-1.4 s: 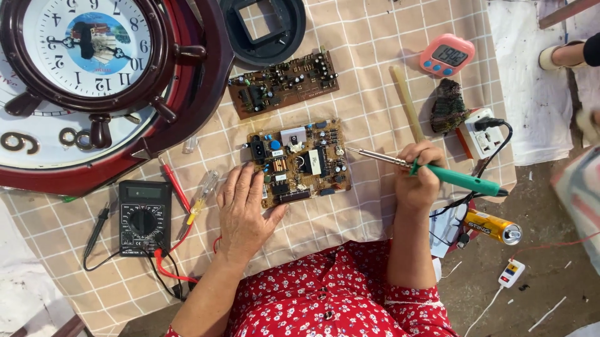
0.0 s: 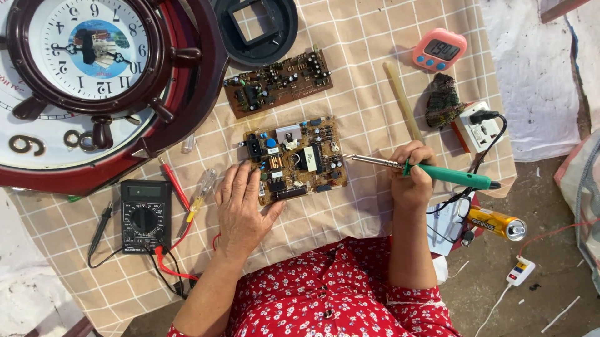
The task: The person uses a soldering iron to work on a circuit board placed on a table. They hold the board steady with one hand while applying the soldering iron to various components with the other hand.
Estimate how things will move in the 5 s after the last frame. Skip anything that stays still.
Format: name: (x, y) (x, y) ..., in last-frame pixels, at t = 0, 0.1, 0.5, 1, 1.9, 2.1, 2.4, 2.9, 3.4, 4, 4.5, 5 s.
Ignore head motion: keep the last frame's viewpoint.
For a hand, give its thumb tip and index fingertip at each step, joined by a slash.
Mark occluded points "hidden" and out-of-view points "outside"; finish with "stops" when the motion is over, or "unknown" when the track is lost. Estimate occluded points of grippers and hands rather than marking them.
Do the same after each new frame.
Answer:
green-handled soldering iron: (424, 171) (423, 171) (414, 172) (426, 172) (416, 175) (414, 177) (411, 184) (426, 182) (416, 186) (410, 199) (407, 206) (404, 207)
right hand: (417, 168)/(414, 166) (414, 168)/(412, 166) (405, 171)/(405, 168) (422, 169)/(419, 167) (408, 175)/(408, 172) (406, 177)/(405, 174) (404, 184)/(403, 181) (420, 180)/(418, 178) (410, 185)/(409, 181) (403, 199)/(404, 194) (398, 207)/(399, 203) (397, 210)/(392, 200)

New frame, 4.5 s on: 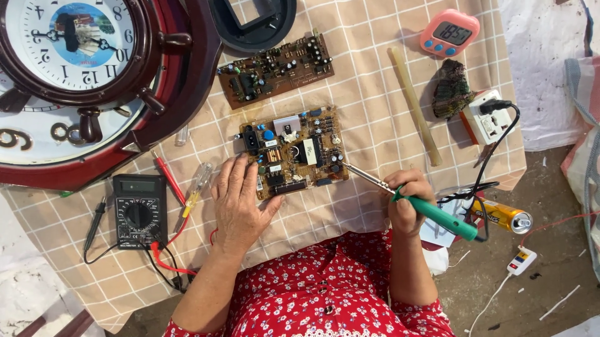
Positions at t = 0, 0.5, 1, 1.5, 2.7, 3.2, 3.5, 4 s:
green-handled soldering iron: (411, 200) (408, 202) (423, 200) (420, 202) (415, 206) (412, 202) (423, 199) (415, 200)
right hand: (402, 202)/(403, 198) (400, 206)/(395, 195) (416, 201)/(409, 192) (413, 203)/(406, 194) (405, 208)/(400, 199) (404, 201)/(399, 194) (415, 200)/(407, 192) (406, 200)/(399, 193)

